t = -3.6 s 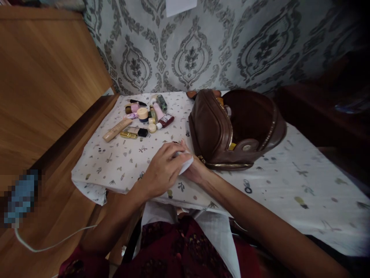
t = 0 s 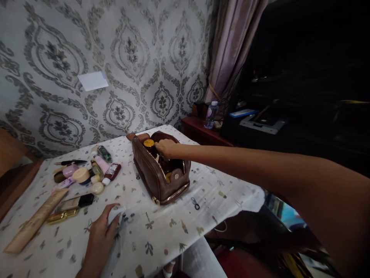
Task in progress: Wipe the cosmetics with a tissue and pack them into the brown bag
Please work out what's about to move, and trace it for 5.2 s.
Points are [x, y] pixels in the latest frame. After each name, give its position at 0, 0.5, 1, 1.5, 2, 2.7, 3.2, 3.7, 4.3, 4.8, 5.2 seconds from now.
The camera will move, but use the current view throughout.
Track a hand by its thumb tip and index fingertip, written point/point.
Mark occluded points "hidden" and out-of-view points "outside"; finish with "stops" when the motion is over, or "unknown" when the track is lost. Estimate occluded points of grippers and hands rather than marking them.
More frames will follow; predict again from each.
white tissue: [114, 216] [116, 215] [116, 215] [116, 214] [115, 215] [118, 214] [114, 212] [100, 204] [92, 198] [104, 199] [112, 202]
foundation bottle with black cap: [76, 203] [76, 203] [76, 203] [76, 203] [76, 203] [76, 203] [76, 203] [76, 203] [94, 196] [109, 190] [119, 194]
left hand: [120, 212]/[119, 208] [120, 212]/[119, 207] [120, 211]/[119, 208] [121, 212]/[120, 208] [121, 212]/[120, 208] [119, 214]/[120, 207] [117, 211]/[120, 207] [96, 211]/[100, 200] [84, 206]/[91, 191] [106, 203]/[107, 189] [114, 206]/[115, 191]

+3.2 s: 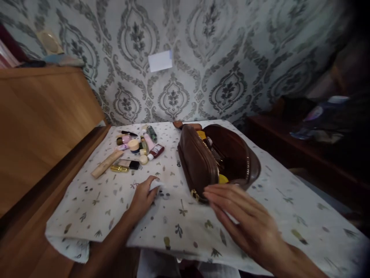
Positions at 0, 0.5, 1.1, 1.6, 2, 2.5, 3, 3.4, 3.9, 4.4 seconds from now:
white tissue: [155, 185] [145, 173] [138, 165] [151, 170] [155, 176] [137, 176] [121, 176] [141, 161] [157, 155] [153, 149]
foundation bottle with black cap: [129, 164] [129, 164] [141, 164] [154, 165] [161, 172] [152, 177] [153, 178] [154, 179] [154, 179] [149, 179]
gold mascara tube: [120, 169] [120, 169] [120, 169] [120, 169] [120, 169] [121, 177] [123, 185] [121, 183] [119, 181] [119, 181]
left hand: [158, 185]/[160, 183] [141, 176]/[146, 170] [133, 169]/[139, 160] [151, 174]/[153, 164] [156, 180]/[159, 168] unknown
right hand: [215, 202]/[202, 195] [154, 179]/[153, 177] [155, 184]/[151, 184] [156, 176]/[153, 171] [159, 174]/[158, 175] [161, 176]/[161, 171] [158, 185]/[159, 175] [160, 184]/[159, 175] [161, 181]/[159, 175] [165, 175]/[163, 165]

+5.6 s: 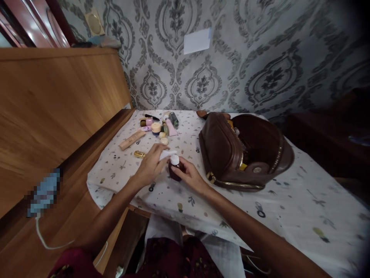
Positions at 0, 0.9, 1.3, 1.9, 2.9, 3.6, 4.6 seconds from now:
white tissue: [166, 154] [171, 157] [185, 162] hidden [168, 164] [164, 168] [170, 168]
dark red bottle with white cap: [176, 169] [179, 169] [184, 173] [182, 170] [175, 168] [172, 170] [179, 166]
left hand: [169, 158]/[171, 153] [172, 164]/[175, 158] [182, 172]/[189, 166] [178, 173]/[190, 165] [167, 156]/[170, 159] [167, 167]/[171, 162] [169, 173]/[174, 175]
right hand: [172, 167]/[170, 164] [175, 168]/[173, 162] [176, 170]/[175, 170] [174, 174]/[174, 172] [172, 174]/[171, 167] [172, 165]/[170, 159] [186, 158]/[182, 155]

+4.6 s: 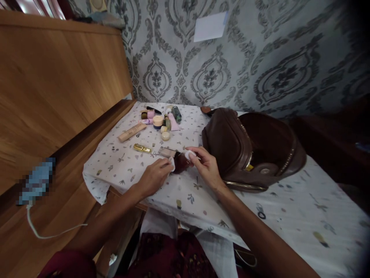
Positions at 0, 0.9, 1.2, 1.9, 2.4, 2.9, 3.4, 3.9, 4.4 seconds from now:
white tissue: [172, 163] [164, 171] [176, 165] [174, 160] [171, 159] [175, 159] [172, 168] [170, 169] [168, 169]
dark red bottle with white cap: [182, 161] [178, 171] [181, 165] stops
left hand: [170, 169]/[175, 171] [163, 175]/[169, 177] [172, 177]/[180, 177] [170, 168]/[177, 168] [168, 164]/[173, 162] [167, 168]/[175, 169] [171, 169]/[176, 170] [170, 171]/[175, 170] [168, 172]/[173, 171]
right hand: [190, 154]/[185, 150] [182, 160]/[179, 157] [178, 159]/[179, 158] [182, 159]/[179, 155] [180, 160]/[179, 158] [179, 159]/[176, 155] [177, 157]/[182, 162] [175, 156]/[177, 158] [180, 163]/[178, 159]

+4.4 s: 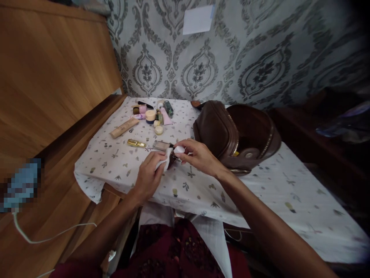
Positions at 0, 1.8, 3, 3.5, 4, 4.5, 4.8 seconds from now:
white tissue: [165, 160] [167, 163] [197, 140] [208, 145] [201, 159] stops
dark red bottle with white cap: [174, 157] [169, 152] [227, 154] [294, 107] [263, 128] [259, 137] [258, 136]
left hand: [165, 163]/[170, 162] [161, 149]/[169, 149] [207, 136]/[211, 152] [216, 135]/[206, 149] [206, 152]/[201, 161] [206, 155]/[203, 164] [206, 156]/[203, 164]
right hand: [176, 154]/[173, 151] [176, 163]/[177, 160] [253, 151]/[250, 151] [341, 86]/[321, 91] [270, 109]/[283, 110] [264, 131]/[269, 129] [263, 129]/[265, 131]

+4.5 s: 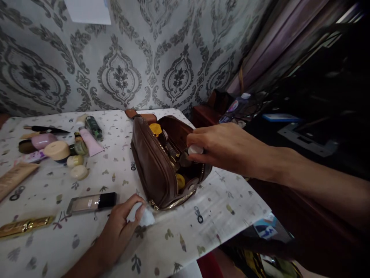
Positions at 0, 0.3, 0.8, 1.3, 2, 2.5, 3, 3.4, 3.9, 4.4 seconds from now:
left hand: [144, 204]/[145, 215] [145, 205]/[145, 215] [146, 206]/[145, 216] [146, 206]/[146, 216] [145, 208]/[146, 217] stops
right hand: [191, 154]/[195, 150] [190, 153]/[192, 153] [188, 156]/[192, 153] [190, 159]/[191, 159] [190, 154]/[194, 154] [179, 146]/[186, 144] [185, 151]/[178, 151] [191, 155]/[186, 156] [194, 155]/[202, 167] [188, 156]/[197, 164]

